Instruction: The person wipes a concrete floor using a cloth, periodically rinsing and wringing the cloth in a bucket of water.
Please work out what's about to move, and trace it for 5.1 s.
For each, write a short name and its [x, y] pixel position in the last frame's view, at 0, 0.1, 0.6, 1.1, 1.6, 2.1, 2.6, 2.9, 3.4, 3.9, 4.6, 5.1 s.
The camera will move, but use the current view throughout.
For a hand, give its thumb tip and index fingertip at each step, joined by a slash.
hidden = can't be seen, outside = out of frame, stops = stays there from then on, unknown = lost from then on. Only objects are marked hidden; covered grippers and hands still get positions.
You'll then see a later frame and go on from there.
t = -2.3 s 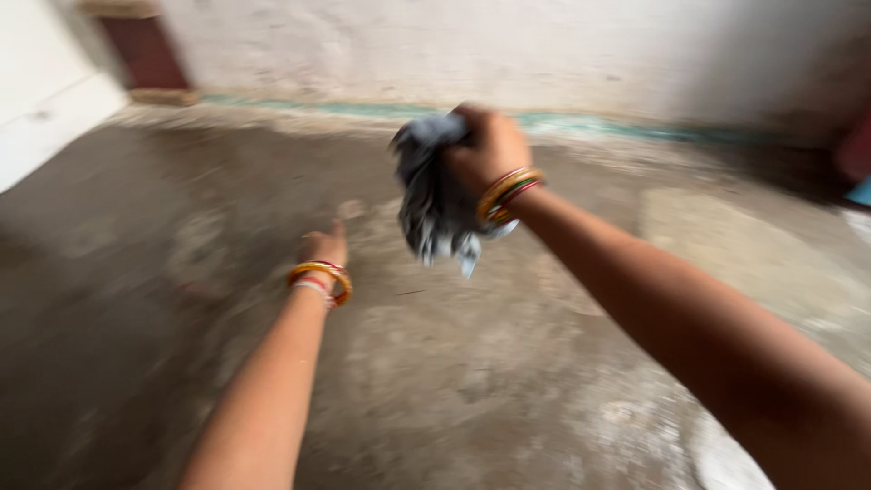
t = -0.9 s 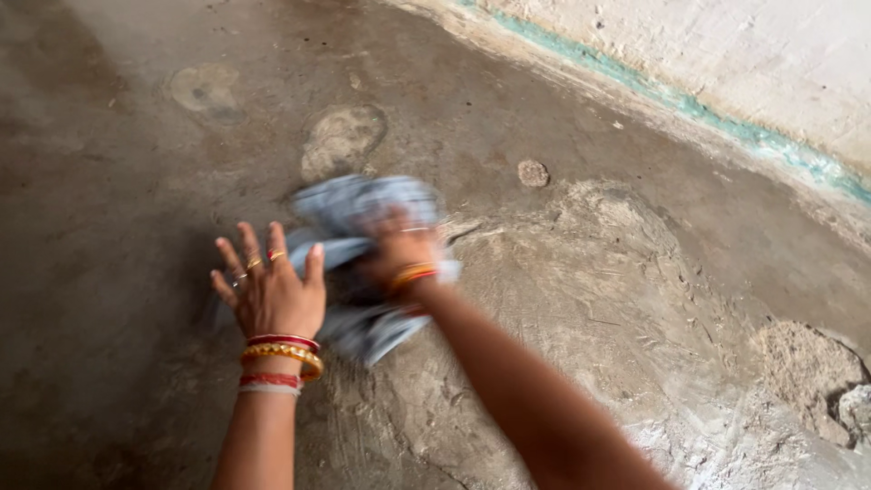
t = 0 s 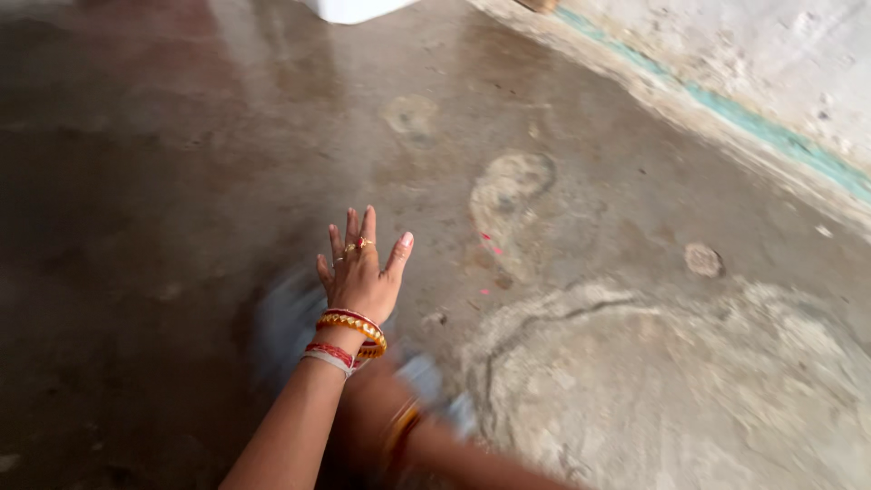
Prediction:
light blue cloth: [306, 340] [183, 428] [486, 202] [388, 195] outside [413, 184] [110, 254] [28, 276] [468, 163] [157, 320] [412, 277] [421, 455]
left hand: [408, 243]/[365, 213] [385, 239]/[343, 213] [304, 288]/[263, 252] [307, 277]/[254, 248] [120, 302]/[76, 299] [107, 365]/[45, 339] [61, 357]/outside [74, 359]/outside [82, 357]/[10, 350] [46, 332]/[16, 332] [280, 430]/[224, 389] [313, 458]/[260, 410]
right hand: [325, 407]/[320, 343] [250, 456]/[229, 387] [466, 217]/[483, 182] [345, 226]/[362, 186] outside [387, 200]/[389, 175] [106, 309]/[84, 285] [48, 300]/[17, 287] [446, 182]/[454, 159] [121, 387]/[116, 340] [422, 336]/[397, 297] outside/[368, 469]

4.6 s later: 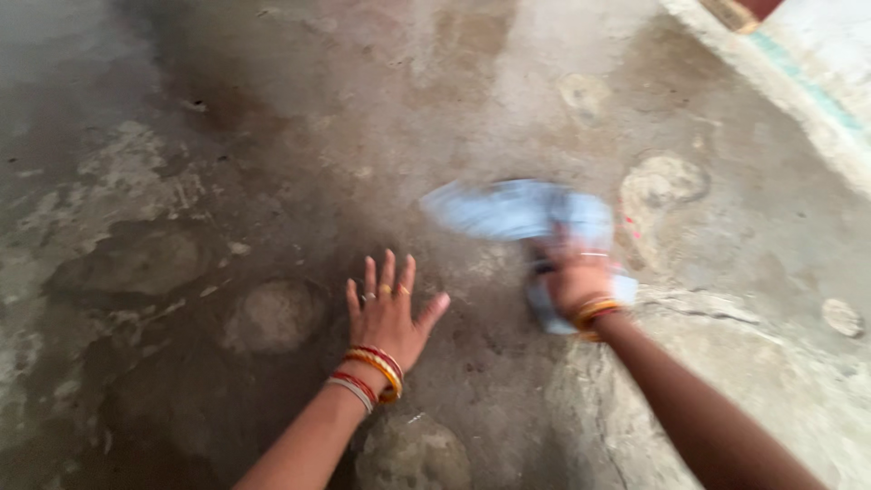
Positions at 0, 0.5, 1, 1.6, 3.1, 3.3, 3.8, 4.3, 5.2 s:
light blue cloth: [558, 231] [530, 370] [372, 252] [153, 343] [240, 112] [309, 80] [423, 42] [103, 119] [553, 50]
left hand: [443, 300]/[404, 257] [466, 328]/[426, 282] [291, 322]/[234, 277] [259, 208]/[213, 191] [242, 135]/[197, 118] [276, 120]/[232, 92] [296, 102]/[250, 83] [179, 59]/[141, 63] [379, 68]/[349, 53]
right hand: [548, 284]/[538, 243] [464, 417]/[484, 364] [360, 292]/[356, 254] [191, 426]/[166, 387] [250, 144]/[227, 128] [322, 101]/[309, 81] [388, 58]/[396, 25] [158, 161]/[121, 118] [520, 60]/[539, 39]

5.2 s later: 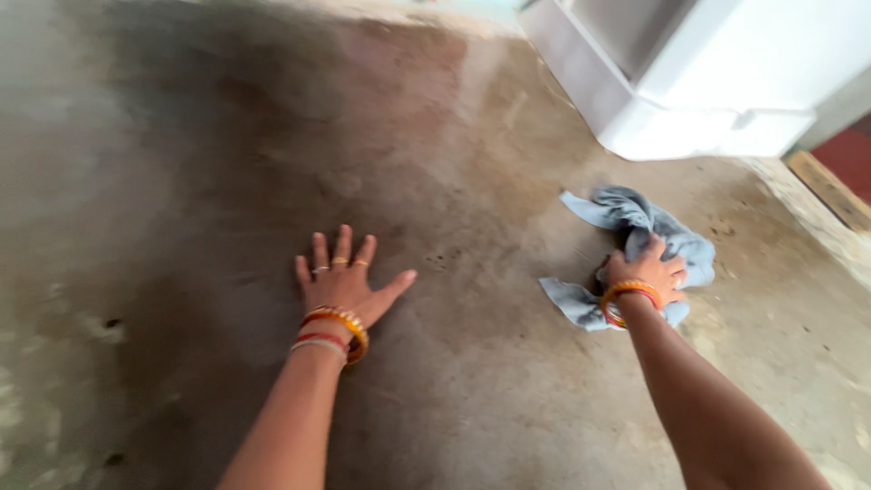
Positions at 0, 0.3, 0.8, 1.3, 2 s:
light blue cloth: [646, 252] [382, 239] [235, 185] [608, 237] [445, 218]
left hand: [406, 276]/[365, 235] [333, 219]/[291, 192] [244, 198]/[203, 168] [478, 312]/[448, 268] [435, 317]/[397, 274]
right hand: [597, 254]/[625, 229] [338, 313]/[351, 256] [234, 234]/[225, 188] [583, 265]/[591, 235] [440, 263]/[433, 223]

